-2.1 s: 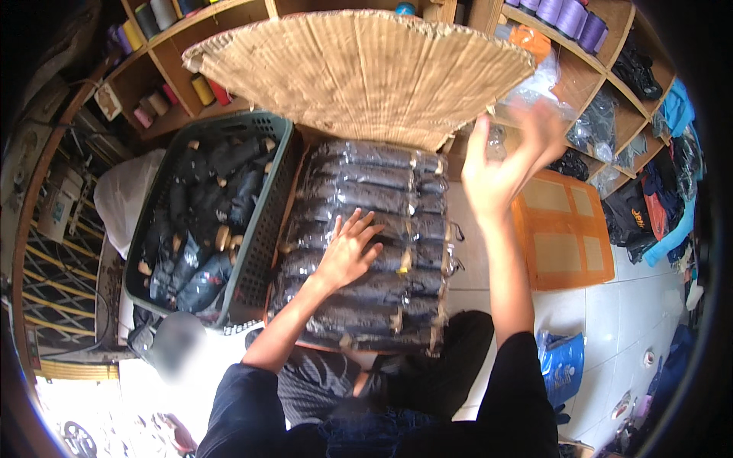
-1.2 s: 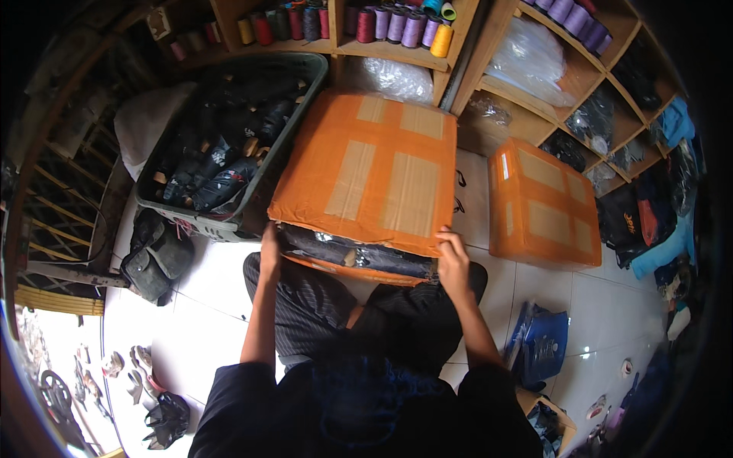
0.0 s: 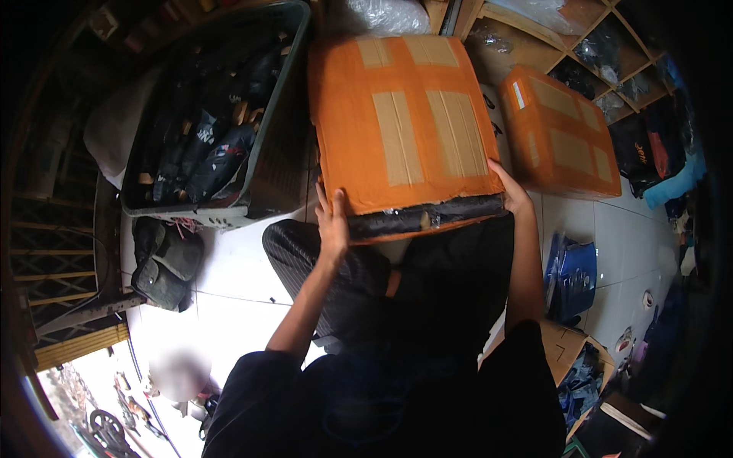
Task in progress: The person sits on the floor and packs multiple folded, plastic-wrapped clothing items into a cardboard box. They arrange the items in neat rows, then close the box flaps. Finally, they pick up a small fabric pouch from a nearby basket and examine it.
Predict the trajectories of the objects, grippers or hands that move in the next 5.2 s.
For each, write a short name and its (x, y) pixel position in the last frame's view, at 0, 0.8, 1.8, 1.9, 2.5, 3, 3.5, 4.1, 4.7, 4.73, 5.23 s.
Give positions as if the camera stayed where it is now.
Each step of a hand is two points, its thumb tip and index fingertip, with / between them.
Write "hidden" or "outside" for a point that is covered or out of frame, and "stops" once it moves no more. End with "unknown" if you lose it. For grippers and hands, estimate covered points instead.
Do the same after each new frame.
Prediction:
orange-taped cardboard box of wrapped umbrellas: (407, 140) (385, 144) (433, 155) (425, 153) (414, 153) (447, 152) (450, 148) (464, 141) (476, 145) (476, 145) (470, 140)
left hand: (337, 191)/(315, 184) (290, 169)/(299, 168) (401, 220)/(369, 206) (396, 225)/(364, 209) (335, 191)/(339, 185) (380, 190)/(376, 170) (392, 190)/(387, 173) (408, 171)/(400, 148) (425, 144)/(408, 108) (427, 144)/(415, 109) (330, 197)/(324, 177)
right hand: (489, 160)/(482, 168) (462, 198)/(472, 188) (526, 162)/(517, 155) (523, 163)/(515, 156) (505, 189)/(500, 180) (533, 189)/(520, 186) (537, 183)/(530, 179) (541, 176)/(537, 173) (560, 172)/(568, 162) (560, 170)/(568, 161) (489, 204)/(500, 182)

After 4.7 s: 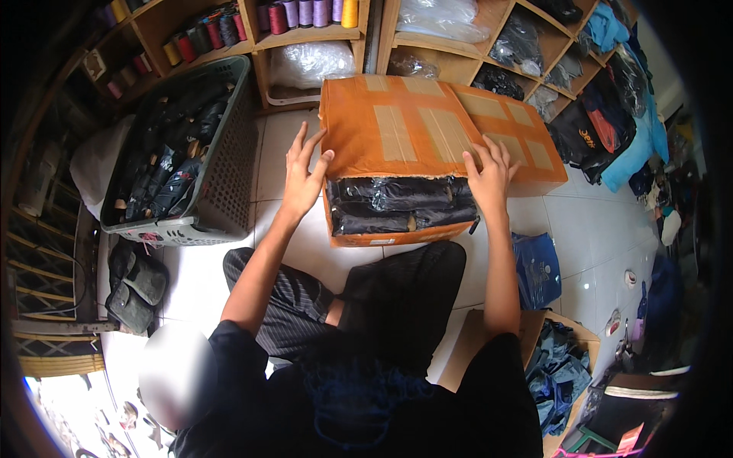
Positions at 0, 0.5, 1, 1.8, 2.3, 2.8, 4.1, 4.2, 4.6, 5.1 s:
gray-green plastic basket of umbrellas: (181, 152) (181, 152) (177, 161) (177, 181) stops
left hand: (331, 154)/(320, 129) (254, 204)/(247, 188) (204, 194)/(201, 210) (141, 239)/(149, 217) (178, 358)/(131, 298) unknown
right hand: (469, 155)/(477, 145) (409, 203)/(417, 183) (390, 190)/(398, 166) (334, 239)/(317, 228) (349, 275)/(337, 262) (381, 275)/(375, 265) (432, 323)/(451, 313) (430, 324)/(450, 314) (424, 334)/(451, 318) (363, 295)/(357, 288)

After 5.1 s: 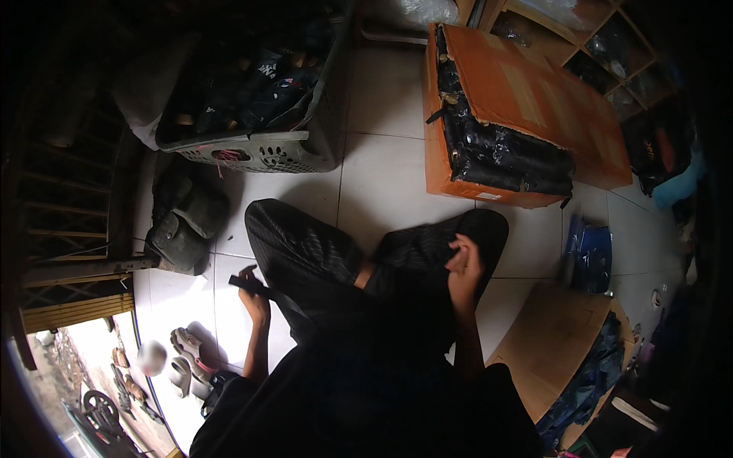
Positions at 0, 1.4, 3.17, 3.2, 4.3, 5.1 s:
dark blue folded umbrella with tan handle: hidden (283, 116) (283, 116) (283, 116) (291, 106) (266, 79)
left hand: (257, 278)/(259, 268) (233, 169)/(222, 155) (244, 101)/(237, 79) (258, 105)/(252, 81) (283, 129)/(275, 95) (268, 119)/(243, 91)
right hand: (462, 249)/(458, 240) (343, 113)/(329, 105) (402, 213)/(400, 200) (402, 214)/(401, 201) (512, 184)/(491, 190) (461, 216)/(456, 211)

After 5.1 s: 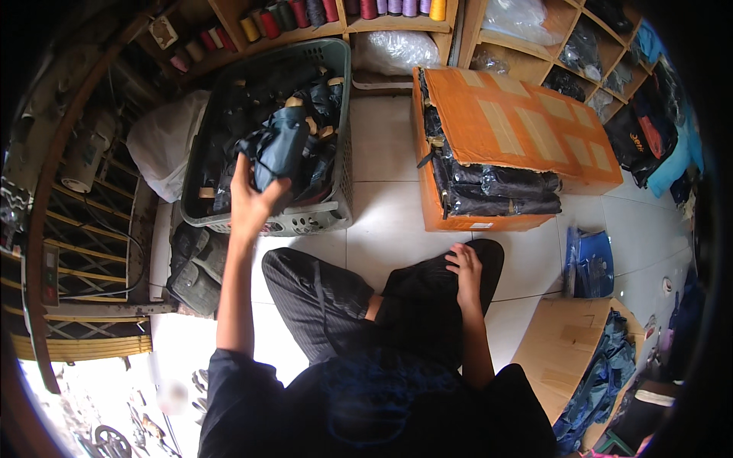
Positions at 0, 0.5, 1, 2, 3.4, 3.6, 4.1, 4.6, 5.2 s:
dark blue folded umbrella with tan handle: (278, 144) (388, 247) (405, 262) (399, 267) (401, 289) (396, 296) (398, 302) (413, 295) (417, 300)
left hand: (283, 180)/(259, 154) (370, 266)/(366, 242) (410, 314)/(387, 246) (382, 281)/(381, 262) (388, 277)/(387, 259) (382, 280)/(383, 260) (352, 261)/(352, 260) (338, 277)/(328, 260) (303, 267)/(311, 263)
right hand: (459, 248)/(455, 244) (389, 260)/(389, 234) (422, 271)/(391, 255) (405, 271)/(401, 258) (395, 291)/(389, 278) (398, 304)/(389, 290) (400, 307)/(381, 294) (433, 293)/(398, 304) (437, 300)/(411, 315)

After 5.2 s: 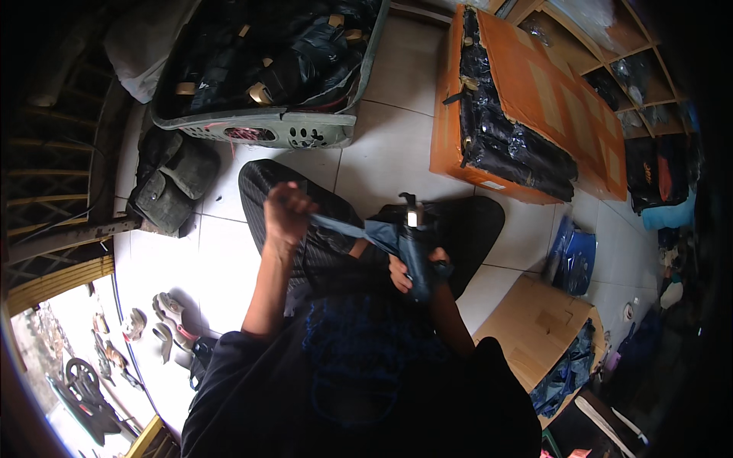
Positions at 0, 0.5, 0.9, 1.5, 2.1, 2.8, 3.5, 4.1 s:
dark blue folded umbrella with tan handle: (415, 250) (398, 247) (387, 236) (378, 205) (378, 178) (396, 162) (389, 159) (388, 171)
left hand: (288, 186)/(299, 183) (378, 232)/(366, 200) (368, 215)/(365, 212) (379, 201)/(357, 185) (377, 177)/(364, 162) (377, 175)/(372, 177) (389, 178)/(369, 167) (375, 178)/(367, 145)
right hand: (437, 255)/(405, 265) (409, 249)/(375, 250) (397, 232)/(390, 221) (385, 209)/(415, 185) (404, 180)/(403, 175) (422, 164)/(423, 161) (425, 168)/(426, 155) (403, 178)/(410, 172)

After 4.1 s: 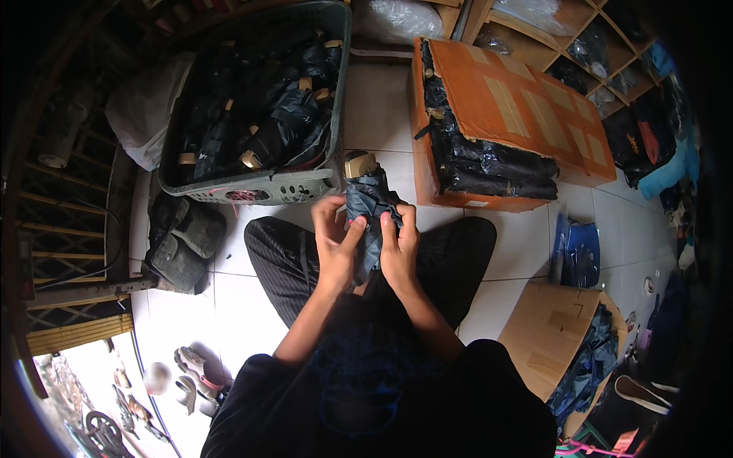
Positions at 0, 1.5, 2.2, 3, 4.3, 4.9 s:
dark blue folded umbrella with tan handle: (369, 211) (349, 250) (347, 263) (360, 250) (376, 247) (343, 247)
left hand: (357, 219)/(346, 191) (332, 252)/(358, 241) (319, 273)/(372, 256) (366, 262)/(368, 244) (359, 256)/(367, 262) (330, 262)/(349, 235)
right hand: (383, 214)/(389, 208) (394, 246)/(398, 252) (389, 256)/(395, 260) (362, 287)/(378, 238) (375, 276)/(419, 243) (385, 262)/(380, 242)

